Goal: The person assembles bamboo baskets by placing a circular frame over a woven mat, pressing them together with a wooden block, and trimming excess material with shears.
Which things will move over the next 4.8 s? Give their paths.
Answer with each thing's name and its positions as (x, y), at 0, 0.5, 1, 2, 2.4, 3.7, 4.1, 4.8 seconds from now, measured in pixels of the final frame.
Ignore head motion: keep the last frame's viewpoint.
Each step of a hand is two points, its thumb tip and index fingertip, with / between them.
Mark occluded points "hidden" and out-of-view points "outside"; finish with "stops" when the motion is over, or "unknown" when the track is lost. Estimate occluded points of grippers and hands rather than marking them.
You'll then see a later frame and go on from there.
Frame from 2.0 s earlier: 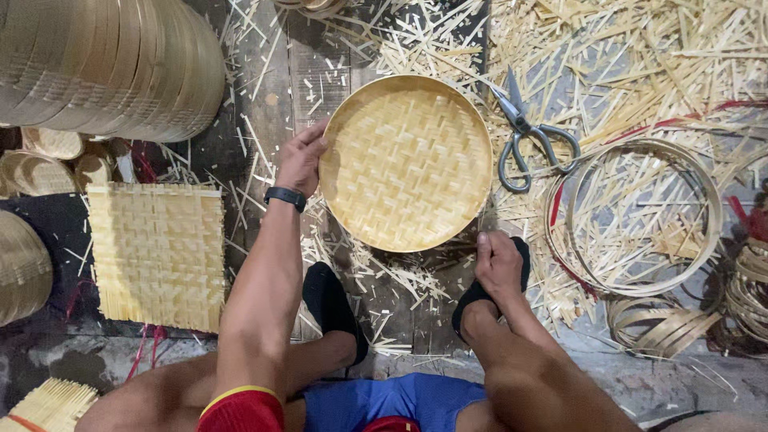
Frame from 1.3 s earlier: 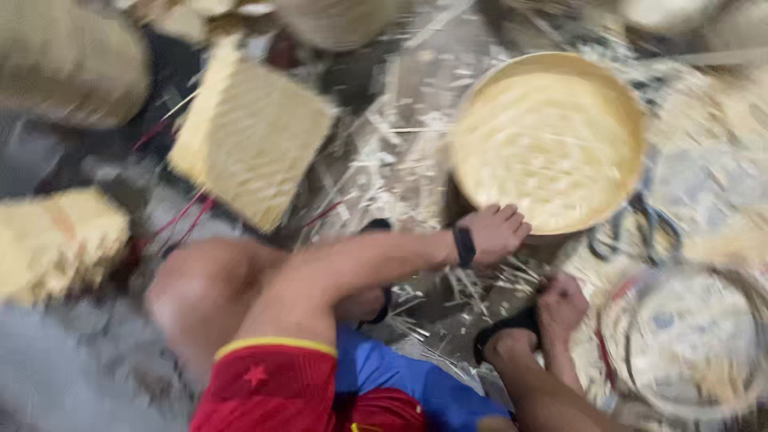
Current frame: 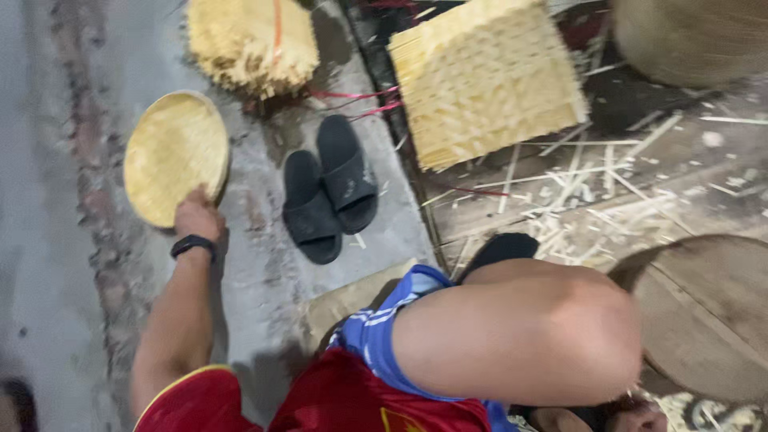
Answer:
round woven bamboo tray: (176, 158) (189, 181) (189, 181) hidden hidden hidden hidden hidden
square woven bamboo mat: (486, 82) (483, 66) (507, 25) (732, 330) (758, 329) (729, 314) (740, 313) outside
left hand: (212, 204)/(206, 184) (493, 162)/(485, 106) (465, 54)/(464, 54) (665, 257)/(662, 237) (665, 252)/(656, 238) (675, 256)/(671, 223) (681, 255)/(686, 198) outside
right hand: (649, 384)/(629, 383) (672, 408)/(649, 406) (670, 412)/(651, 408) (733, 422)/(733, 424) (717, 372)/outside outside outside unknown

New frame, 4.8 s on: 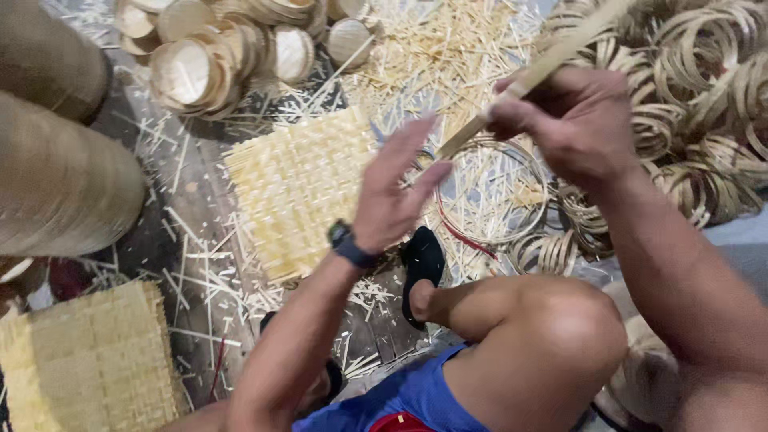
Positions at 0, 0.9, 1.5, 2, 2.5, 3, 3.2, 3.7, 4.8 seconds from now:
thin bamboo hoop: (546, 66) (397, 263) (366, 187) (334, 165) (321, 162) (319, 149) (335, 146) (298, 197) (310, 209)
left hand: (443, 175)/(430, 129) (278, 128)/(305, 202) (277, 172)/(299, 165) (193, 153)/(208, 186) (198, 175)/(221, 199) (214, 196)/(239, 224) (226, 200)/(249, 230) (232, 232)/(225, 228) (259, 243)/(253, 243)
right hand: (502, 103)/(499, 96) (319, 182)/(369, 170) (354, 84)/(369, 47) (440, 64)/(446, 107) (428, 86)/(430, 127) (438, 112)/(418, 139) (451, 112)/(432, 139) (365, 174)/(365, 162) (374, 190)/(376, 187)

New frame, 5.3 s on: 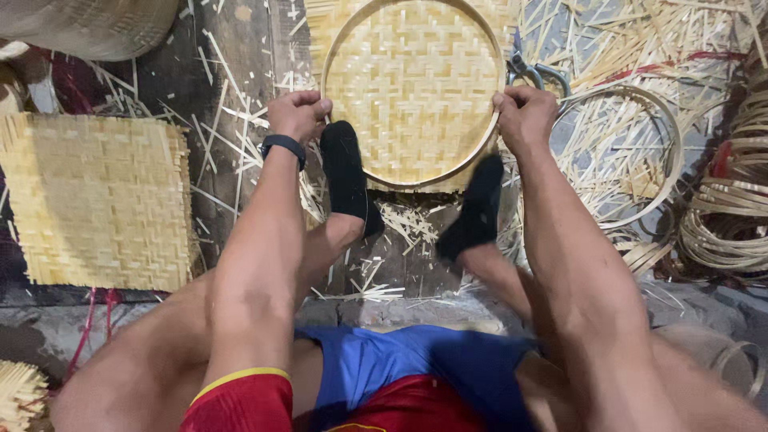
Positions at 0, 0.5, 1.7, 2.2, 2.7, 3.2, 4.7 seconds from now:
square woven bamboo mat: (412, 89) (412, 89) (425, 60) (421, 88) (414, 97) (399, 81) (407, 117)
thin bamboo hoop: (412, 90) (413, 85) (420, 84) (420, 97) (414, 99) (399, 81) (406, 123)
left hand: (328, 104)/(321, 99) (337, 61)/(313, 37) outside/(408, 15) outside/(370, 22) (346, 19)/(346, 32) (280, 83)/(289, 106) (390, 129)/(339, 113)
right hand: (498, 97)/(502, 93) (425, 134)/(452, 83) outside (480, 19)/(476, 56) (494, 25)/(491, 35) outside/(714, 11) (447, 109)/(461, 78)

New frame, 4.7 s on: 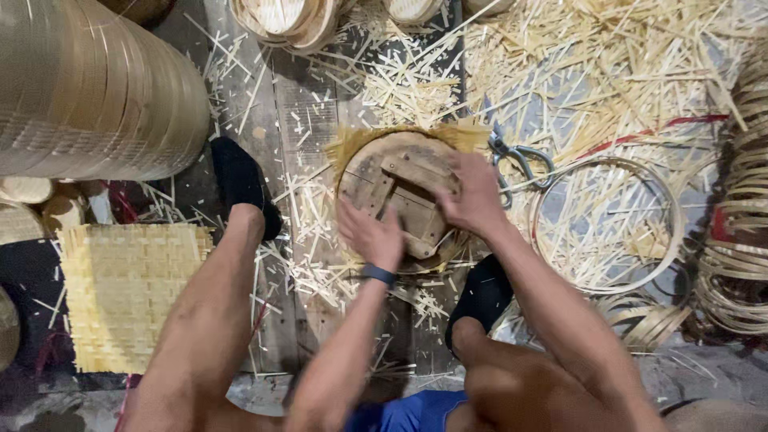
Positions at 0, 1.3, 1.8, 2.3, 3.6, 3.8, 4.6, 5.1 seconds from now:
square woven bamboo mat: (403, 194) (412, 217) (414, 205) (413, 208) (416, 215) (415, 214) (412, 215) (409, 218)
thin bamboo hoop: (403, 200) (407, 222) (409, 208) (408, 210) (416, 213) (416, 212) (412, 216) (410, 220)
round wooden block: (403, 199) (408, 221) (410, 207) (409, 208) (417, 212) (417, 211) (415, 215) (412, 218)
large metal shears: (506, 152) (502, 163) (534, 210) (503, 223) (494, 181) (514, 197) (486, 177) (483, 174)
left hand: (389, 206)/(342, 196) (453, 218)/(409, 176) (452, 226)/(440, 181) (448, 231)/(440, 181) (429, 256)/(460, 214) (441, 257)/(442, 205) (447, 256)/(427, 201) (429, 269)/(431, 212)
right hand: (439, 188)/(449, 159) (516, 199)/(528, 179) (511, 235)/(535, 235) (503, 236)/(520, 232) (503, 199)/(525, 190) (530, 207)/(540, 205) (493, 193)/(511, 182) (492, 194)/(512, 188)

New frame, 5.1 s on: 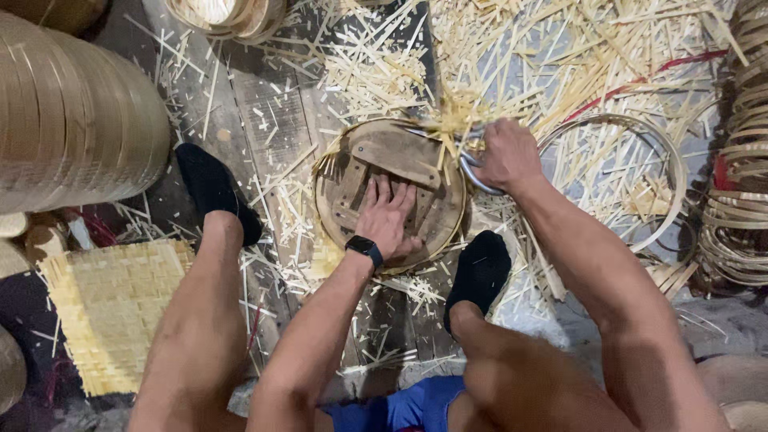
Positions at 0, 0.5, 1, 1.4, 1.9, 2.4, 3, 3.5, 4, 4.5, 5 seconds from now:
left hand: (415, 245)/(409, 186) (392, 236)/(412, 193) (430, 202)/(385, 159) (427, 226)/(406, 168) (420, 241)/(420, 180) (438, 189)/(386, 171) (440, 212)/(400, 173) (434, 235)/(411, 185) (417, 251)/(412, 198) (400, 260)/(411, 209) (433, 208)/(379, 181)

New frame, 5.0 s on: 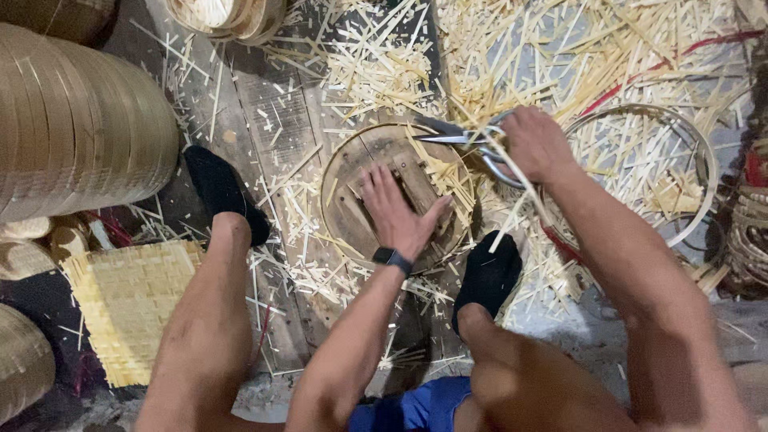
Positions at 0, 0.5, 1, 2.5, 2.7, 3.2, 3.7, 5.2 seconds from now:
thin bamboo hoop: (396, 198) (397, 201) (398, 207) (395, 214) (396, 210) (398, 177) (392, 181) (399, 186)
round wooden block: (396, 198) (397, 201) (398, 207) (395, 214) (397, 210) (398, 178) (396, 181) (399, 187)
large metal shears: (476, 139) (488, 146) (479, 150) (471, 142) (529, 111) (548, 191) (519, 129) (512, 128)
left hand: (449, 201)/(393, 175) (441, 225)/(408, 166) (438, 237)/(417, 176) (417, 261)/(429, 201) (427, 252)/(430, 192) (442, 168)/(395, 124) (496, 20)/outside (335, 153)/(329, 155)
right hand: (485, 151)/(509, 133) (500, 161)/(518, 144) (488, 169)/(513, 148) (489, 156)/(505, 151) (525, 145)/(554, 144) (546, 199)/(562, 200) (511, 168)/(529, 152) (462, 211)/(470, 205)

